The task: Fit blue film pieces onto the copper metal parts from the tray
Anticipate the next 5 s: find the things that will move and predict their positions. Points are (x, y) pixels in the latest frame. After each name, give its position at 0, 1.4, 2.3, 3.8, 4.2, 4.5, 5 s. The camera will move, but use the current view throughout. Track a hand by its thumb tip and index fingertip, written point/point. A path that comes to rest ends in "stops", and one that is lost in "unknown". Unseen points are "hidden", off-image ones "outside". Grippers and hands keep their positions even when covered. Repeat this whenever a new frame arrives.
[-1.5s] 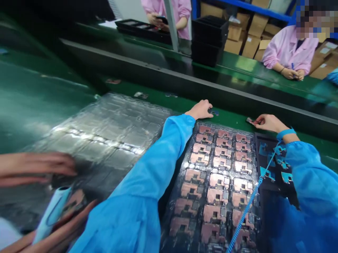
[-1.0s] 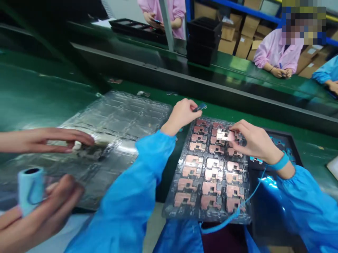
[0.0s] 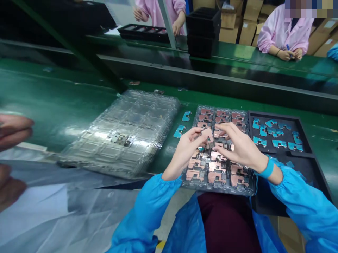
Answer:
copper metal part with peelable blue film: hidden (206, 144) (219, 155) (225, 166) (230, 174) (235, 170) (232, 167)
left hand: (210, 135)/(207, 133) (198, 137)/(203, 132) (207, 144)/(212, 140) (226, 167)/(228, 159) (233, 174)/(232, 166) (235, 169)/(234, 166) (230, 160)/(230, 161)
right hand: (215, 145)/(212, 129) (211, 145)/(209, 139) (225, 159)/(225, 151) (234, 160)/(231, 153) (242, 169)/(240, 165) (242, 168)/(240, 164) (238, 176)/(231, 174)

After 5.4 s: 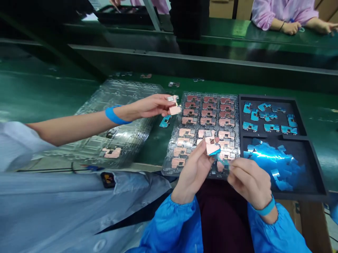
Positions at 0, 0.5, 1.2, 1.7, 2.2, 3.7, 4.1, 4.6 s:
copper metal part with peelable blue film: (212, 145) (229, 147) (222, 154) (177, 129) (186, 119) hidden hidden (189, 120)
copper metal part with peelable blue film: (199, 79) (199, 79) (199, 79) (199, 79) (199, 79) (219, 81) (228, 119) (225, 141)
left hand: (209, 139)/(214, 139) (226, 143)/(222, 145) (223, 151)/(219, 156) (176, 129)/(182, 124) (190, 116)/(191, 117) (226, 77)/(223, 75) (235, 122)/(231, 122) (235, 149)/(233, 148)
right hand: (230, 173)/(224, 174) (272, 158)/(274, 150) (230, 155)/(231, 161) (212, 157)/(211, 146) (231, 158)/(227, 153) unknown

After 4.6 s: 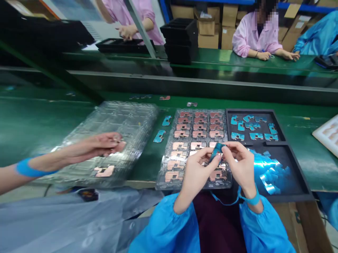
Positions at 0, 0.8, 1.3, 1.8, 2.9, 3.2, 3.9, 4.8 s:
copper metal part with peelable blue film: (217, 151) (222, 165) (221, 167) (221, 168) (215, 158) (216, 157) (229, 165) (215, 184)
left hand: (223, 156)/(222, 156) (221, 162)/(222, 168) (220, 163)/(222, 162) (218, 166)/(218, 161) (211, 154)/(216, 150) (214, 155)/(213, 154) (234, 168)/(226, 162) (259, 140)/(259, 138)
right hand: (225, 147)/(223, 149) (227, 158)/(227, 161) (227, 155)/(224, 159) (228, 160)/(223, 158) (233, 187)/(223, 189) (268, 171)/(265, 165) (233, 173)/(231, 179) (282, 160)/(280, 154)

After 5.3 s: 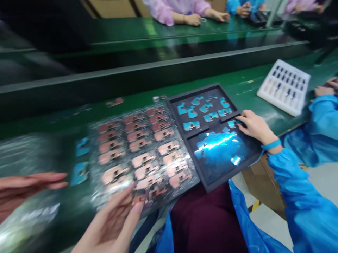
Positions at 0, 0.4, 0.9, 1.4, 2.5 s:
copper metal part with peelable blue film: (140, 196) (92, 207) (118, 185) hidden hidden
left hand: (143, 204)/(130, 191) (77, 211)/(81, 203) (112, 185)/(119, 181) (117, 184)/(124, 177) (155, 105)/(162, 104)

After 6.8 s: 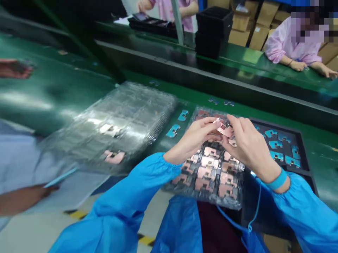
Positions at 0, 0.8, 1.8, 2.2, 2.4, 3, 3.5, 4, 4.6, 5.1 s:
bare copper metal part: (224, 129) (187, 169) hidden hidden hidden hidden hidden hidden hidden hidden
copper metal part with peelable blue film: (229, 103) (229, 103) (241, 106) (242, 108) (256, 120) (252, 186) (246, 191) (248, 199) (244, 188) (234, 175)
left hand: (223, 122)/(223, 124) (188, 170)/(191, 170) (238, 109)/(238, 107) (247, 108)/(243, 107) (256, 123)/(253, 120) (251, 181)/(245, 181) (243, 185)/(235, 186) (243, 194)/(240, 188) (240, 184)/(234, 177) (232, 173)/(228, 170)
right hand: (228, 133)/(225, 116) (245, 195)/(245, 175) (273, 201)/(264, 184) (280, 191)/(273, 179) (282, 164)/(282, 151) (259, 179)/(251, 184) (256, 187)/(251, 181) (252, 194)/(246, 189) (256, 217)/(248, 209) (278, 222)/(276, 224)

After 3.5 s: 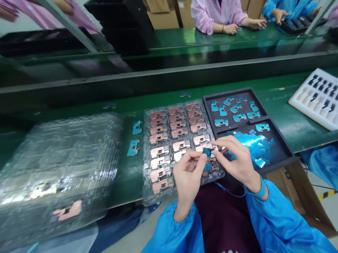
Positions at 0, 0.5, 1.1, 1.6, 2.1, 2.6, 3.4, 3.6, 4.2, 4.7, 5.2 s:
copper metal part with peelable blue film: (208, 157) (214, 162) (207, 156) (198, 151) (160, 183) (164, 183) (162, 182) (163, 183) hidden hidden hidden
copper metal part with peelable blue film: (185, 95) (185, 95) (185, 95) (185, 95) (185, 95) (185, 95) (185, 95) (185, 95) (185, 95) (208, 63) hidden
left hand: (207, 154)/(204, 159) (211, 161)/(209, 158) (203, 155)/(201, 153) (194, 150)/(195, 150) (153, 183)/(160, 182) (159, 181)/(165, 179) (162, 186)/(166, 174) (160, 185)/(165, 173) (201, 87)/(201, 87) (216, 86)/(212, 86) (212, 120)/(209, 115)
right hand: (215, 150)/(210, 148) (217, 157)/(210, 156) (221, 172)/(217, 170) (247, 164)/(244, 166) unknown

